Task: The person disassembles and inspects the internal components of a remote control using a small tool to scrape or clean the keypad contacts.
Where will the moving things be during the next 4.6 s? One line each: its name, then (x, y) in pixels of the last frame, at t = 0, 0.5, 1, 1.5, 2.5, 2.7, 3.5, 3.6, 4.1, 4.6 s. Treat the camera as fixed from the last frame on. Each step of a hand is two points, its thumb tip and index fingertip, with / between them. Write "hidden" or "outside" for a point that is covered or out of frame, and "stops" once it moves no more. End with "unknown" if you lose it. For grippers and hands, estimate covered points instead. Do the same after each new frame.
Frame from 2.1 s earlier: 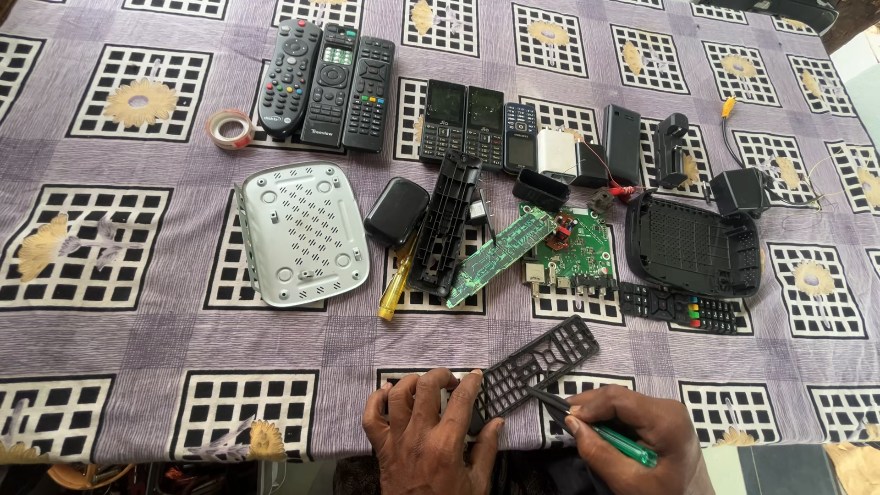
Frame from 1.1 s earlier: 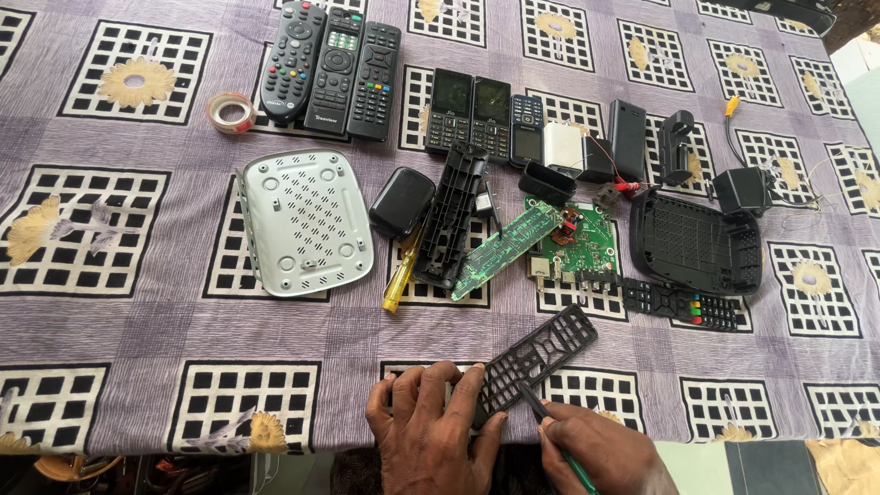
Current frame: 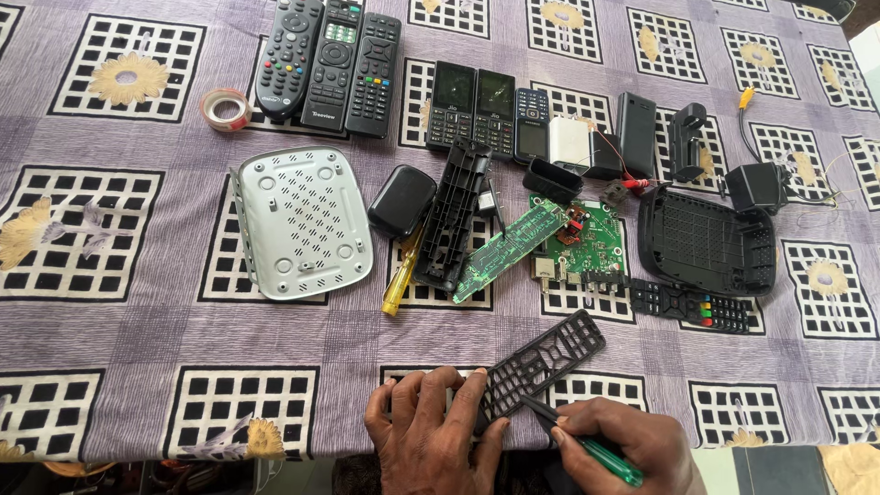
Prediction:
black remote front shell: (538, 364) (536, 364) (522, 376) (489, 414) (515, 367) (516, 360) stops
green-handled screwdriver: (587, 444) (623, 433) (642, 408) (609, 422) (629, 430) (604, 423) (586, 410) stops
black cloth: (554, 429) (585, 422) (610, 420) (578, 426) (595, 438) (573, 434) (563, 434) stops
left hand: (499, 434)/(479, 375) (498, 429)/(474, 375) (532, 416)/(483, 349) (507, 371)/(499, 352) (488, 392)/(456, 327) (487, 384)/(461, 324) (485, 385)/(466, 328) stops
right hand: (567, 442)/(568, 431) (598, 429)/(601, 421) (623, 396)/(624, 393) (595, 412)/(592, 407) (606, 423)/(607, 416) (582, 419)/(585, 408) (564, 406)/(565, 398) stops

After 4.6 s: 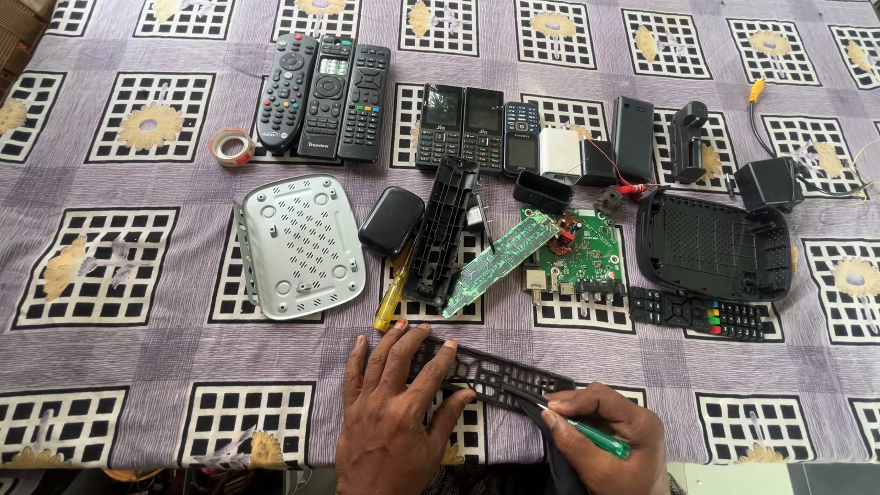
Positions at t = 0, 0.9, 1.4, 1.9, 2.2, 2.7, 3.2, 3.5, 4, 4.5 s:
green-handled screwdriver: (575, 425) (569, 425) (568, 430) (585, 434) (577, 433) (569, 432) (564, 423) (558, 424) (619, 432) (641, 476)
black cloth: (555, 452) (560, 465) (562, 466) (566, 460) (565, 468) (562, 472) (568, 480) (570, 489) (600, 470) (613, 490)
left hand: (470, 396)/(448, 349) (471, 401)/(449, 352) (469, 401)/(449, 352) (468, 396)/(449, 346) (469, 399)/(438, 331) (465, 399)/(445, 340) stops
right hand: (553, 422)/(554, 413) (552, 424)/(552, 422) (554, 433)/(551, 423) (569, 434)/(570, 424) (561, 438)/(556, 428) (553, 435)/(552, 425) (549, 433)/(543, 423) (539, 431)/(532, 422) (598, 431)/(596, 422) (623, 466)/(621, 465)

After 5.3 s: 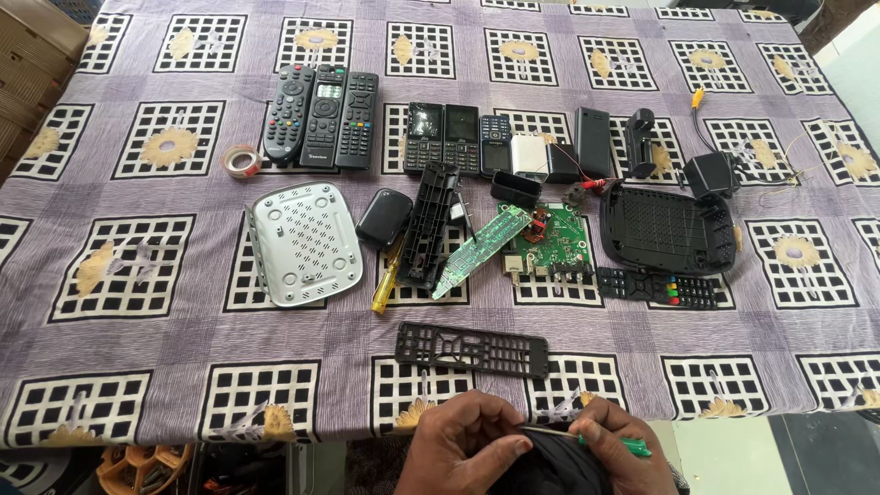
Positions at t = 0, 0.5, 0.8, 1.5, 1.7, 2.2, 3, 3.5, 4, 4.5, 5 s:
green-handled screwdriver: (594, 439) (591, 451) (598, 443) (577, 454) (555, 465) (524, 457) (544, 463) (553, 455) (542, 449) (567, 439) (600, 404)
black cloth: (553, 461) (547, 463) (553, 458) (536, 459) (529, 459) (516, 459) (538, 455) (515, 456) (502, 451) (529, 433) (570, 402)
left hand: (519, 439)/(512, 423) (499, 424)/(503, 418) (509, 450)/(518, 434) (502, 439)/(524, 422) (517, 438)/(532, 423) (504, 428)/(528, 424) (510, 444)/(518, 435) (497, 439)/(499, 437) (483, 421)/(485, 425) (496, 411)/(502, 404) (474, 394)/(470, 368)
right hand: (592, 419)/(580, 429) (603, 437)/(584, 438) (615, 433)/(589, 431) (589, 453)/(569, 441) (566, 474)/(561, 454) (542, 467)/(544, 456) (564, 467)/(566, 463) (544, 458)/(537, 444) (576, 450)/(530, 434) (556, 437)/(551, 418) (585, 398)/(573, 383)

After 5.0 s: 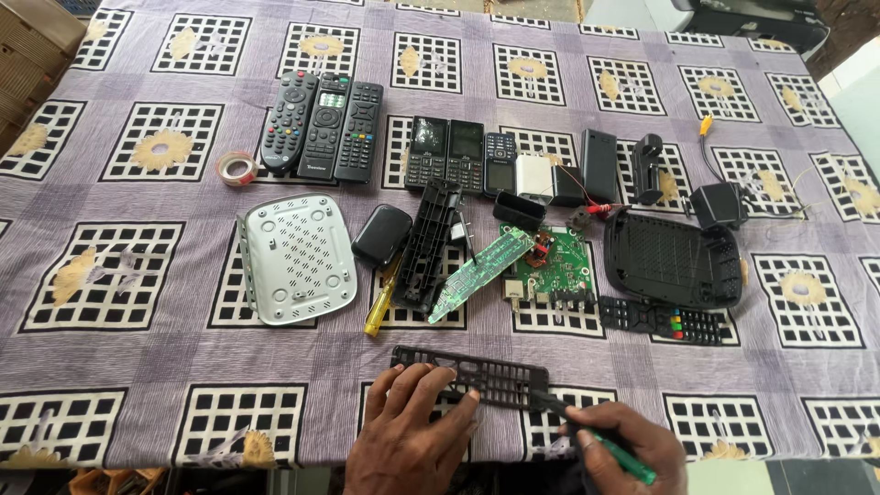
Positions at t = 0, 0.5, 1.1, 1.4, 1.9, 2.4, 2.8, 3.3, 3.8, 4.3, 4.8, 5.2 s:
black remote front shell: (470, 378) (475, 374) (471, 373) (471, 373) (469, 373) (467, 374) (453, 385) (460, 383) (446, 399) (446, 399) (462, 393) (492, 397)
green-handled screwdriver: (605, 444) (570, 433) (548, 421) (539, 410) (533, 409) (538, 408) (607, 419) (638, 435) (614, 399) (617, 399) (615, 400) (599, 379)
black cloth: (573, 440) (546, 439) (531, 451) (536, 468) (534, 475) (534, 475) (579, 438) (600, 438) (580, 403) (588, 408) (584, 409) (572, 402)
left hand: (474, 429)/(471, 401) (469, 417)/(472, 395) (459, 415)/(466, 395) (458, 415)/(466, 395) (456, 415)/(466, 397) (458, 417)/(466, 397) (466, 413)/(445, 419) (480, 415)/(446, 372) (530, 459)/(487, 390) (555, 484)/(503, 383) (468, 451)/(431, 376) (510, 453)/(477, 388)
right hand: (589, 437)/(576, 419) (555, 432)/(548, 410) (532, 421)/(519, 403) (519, 406)/(512, 395) (507, 406)/(514, 399) (517, 406)/(518, 395) (585, 404)/(572, 401) (617, 422)/(604, 410) (596, 384)/(582, 381) (599, 384)/(584, 376) (596, 386)/(577, 377) (576, 368)/(557, 362)

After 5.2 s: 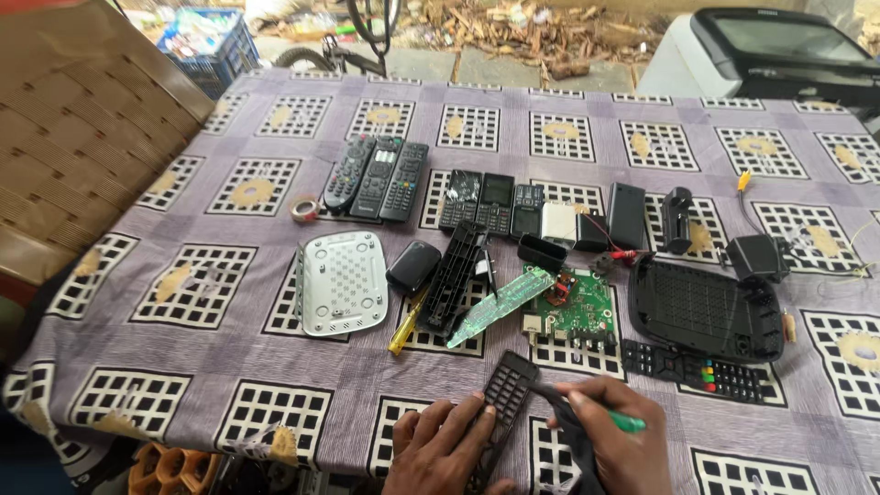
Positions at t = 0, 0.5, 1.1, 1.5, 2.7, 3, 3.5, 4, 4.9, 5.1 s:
black remote front shell: (495, 419) (496, 404) (495, 398) (497, 393) (494, 396) stops
green-handled screwdriver: (602, 414) (565, 396) (561, 396) (560, 394) (549, 399) (549, 400) (550, 403) (544, 405) (538, 419) (535, 421)
black cloth: (575, 435) (545, 425) (537, 418) (537, 417) (532, 429) (532, 430) (534, 436) (531, 439) (526, 450) (524, 451)
left hand: (511, 480)/(484, 412) (502, 451)/(484, 408) (483, 418)/(487, 409) (482, 416)/(487, 406) (497, 444)/(481, 408) (495, 441)/(481, 408) (498, 455)/(484, 415) stops
right hand: (579, 400)/(563, 395) (546, 383)/(535, 378) (545, 389)/(534, 383) (545, 385)/(535, 376) (535, 393)/(523, 389) (537, 395)/(523, 388) (534, 396)/(522, 390) (529, 401)/(517, 395) (525, 417)/(514, 411) (519, 420)/(512, 412)

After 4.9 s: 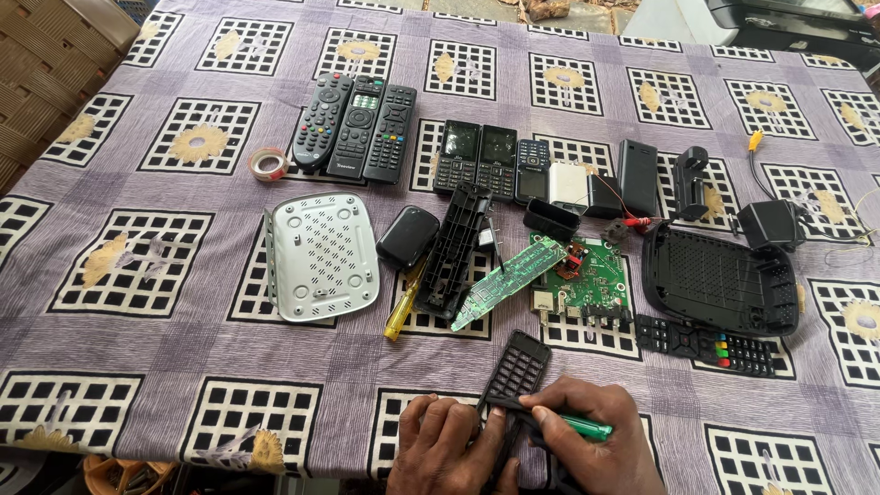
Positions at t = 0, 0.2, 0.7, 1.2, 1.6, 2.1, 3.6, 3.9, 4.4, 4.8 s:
green-handled screwdriver: (560, 419) (557, 423) (598, 385) (581, 378) stops
black cloth: (547, 455) (546, 457) (585, 430) (571, 432) stops
right hand: (545, 418)/(530, 410) (540, 423)/(529, 412) (577, 374)/(558, 367) (560, 366)/(544, 360) (559, 370)/(545, 365) stops

